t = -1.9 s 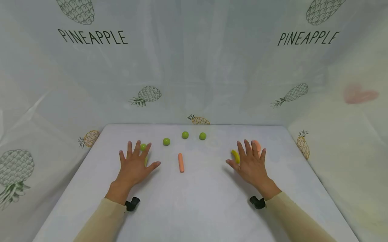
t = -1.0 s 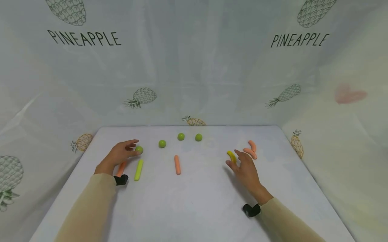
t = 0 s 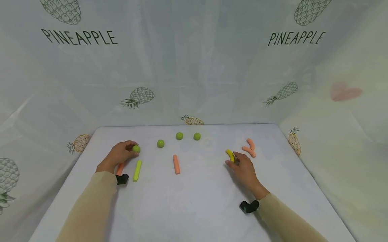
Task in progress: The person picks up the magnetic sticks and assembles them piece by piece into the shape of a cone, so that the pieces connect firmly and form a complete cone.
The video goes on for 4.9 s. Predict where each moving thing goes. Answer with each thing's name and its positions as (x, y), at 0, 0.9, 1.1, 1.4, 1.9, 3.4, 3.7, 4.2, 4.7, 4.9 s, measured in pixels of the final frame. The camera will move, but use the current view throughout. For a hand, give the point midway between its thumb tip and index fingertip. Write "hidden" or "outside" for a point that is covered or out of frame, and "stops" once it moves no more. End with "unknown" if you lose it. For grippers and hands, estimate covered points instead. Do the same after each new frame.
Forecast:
green magnetic ball: (136, 149) (160, 144) (174, 147) (196, 156) (206, 163) (207, 164) (208, 166) (207, 166) (210, 170) (210, 171)
yellow curved magnetic stick: (231, 155) (228, 156) (228, 156) (228, 157) (228, 156) (213, 174) (203, 178) (204, 175) stops
left hand: (137, 151) (161, 146) (177, 149) (198, 159) (208, 166) (209, 165) (207, 166) (206, 178) stops
right hand: (232, 159) (231, 158) (233, 159) (233, 159) (230, 160) (216, 173) (211, 177) (213, 175) (223, 168) (230, 164)

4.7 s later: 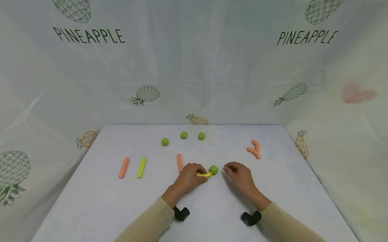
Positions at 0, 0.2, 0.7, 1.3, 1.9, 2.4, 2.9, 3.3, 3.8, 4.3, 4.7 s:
pink curved magnetic stick: (255, 152) (255, 152) (253, 151) (244, 150) (239, 150) (237, 150) (237, 151) (238, 151) (236, 151) (222, 158) (220, 160)
right hand: (227, 169) (235, 165) (258, 153) (247, 153) (242, 150) (239, 149) (236, 152) (238, 152) (238, 149) (223, 156) (220, 158)

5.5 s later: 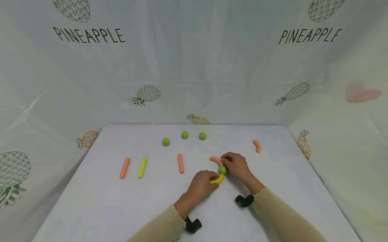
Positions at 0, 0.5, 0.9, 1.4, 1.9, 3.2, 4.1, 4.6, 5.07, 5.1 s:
green magnetic ball: (166, 142) (166, 142) (166, 142) (166, 142) (166, 141) (181, 143) (204, 155) (206, 159) stops
left hand: (220, 184) (222, 183) (199, 163) (165, 138) (165, 139) (182, 144) (205, 158) (208, 161) stops
right hand: (223, 160) (224, 169) stops

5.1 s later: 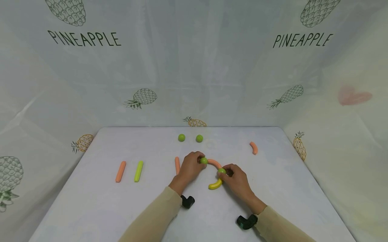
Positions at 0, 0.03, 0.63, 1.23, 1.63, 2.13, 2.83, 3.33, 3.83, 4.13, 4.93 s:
green magnetic ball: (222, 172) (221, 172) (221, 173) (220, 176) (220, 177) (212, 180) (211, 179) (200, 172) hidden hidden hidden
yellow curved magnetic stick: (216, 186) (215, 186) (215, 186) (212, 187) (212, 186) (204, 178) (203, 167) (203, 159) (204, 158) stops
pink curved magnetic stick: (215, 163) (215, 163) (215, 164) (217, 166) (216, 167) (219, 170) (218, 171) (209, 176) (212, 175) (213, 175) (209, 175)
green magnetic ball: (204, 161) (204, 161) (204, 161) (206, 161) (206, 161) (214, 161) (215, 160) (220, 170) (220, 171) (220, 170) (217, 174)
left hand: (206, 163) (207, 162) (208, 163) (207, 168) (214, 189) (204, 179) (215, 182) (203, 174) (217, 178) (217, 178) (213, 178)
right hand: (222, 174) (222, 174) (222, 175) (221, 178) (221, 178) (219, 183) (225, 177) (226, 176) (229, 172) (233, 168) (238, 164)

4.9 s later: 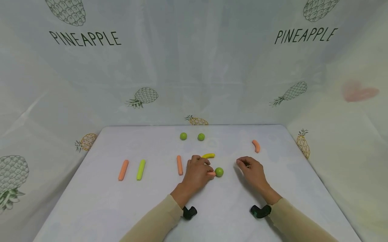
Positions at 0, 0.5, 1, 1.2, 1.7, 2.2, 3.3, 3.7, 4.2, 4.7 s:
pink curved magnetic stick: (257, 145) (257, 145) (256, 144) (249, 147) (250, 148) (250, 147) (247, 149) (239, 153) (229, 160) (225, 163)
right hand: (240, 163) (252, 148) (260, 143) (257, 144) (251, 146) (250, 149) (249, 146) (241, 151) (230, 159) (226, 161)

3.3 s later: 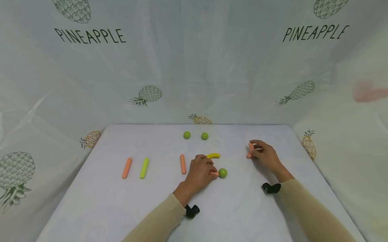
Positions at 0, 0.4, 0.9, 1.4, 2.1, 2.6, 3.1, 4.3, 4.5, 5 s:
yellow curved magnetic stick: (213, 155) (213, 156) (213, 156) (211, 157) (208, 160) (207, 161) (207, 161) (203, 161) stops
pink curved magnetic stick: (251, 149) (243, 153) (233, 160) (228, 163) (224, 162) stops
left hand: (219, 176) (219, 177) (219, 177) (220, 178) (219, 181) (218, 182) (217, 177) (212, 160) (204, 147) (188, 131)
right hand: (253, 146) (246, 151) (234, 159) (229, 161) (227, 163) (226, 169) (224, 175) stops

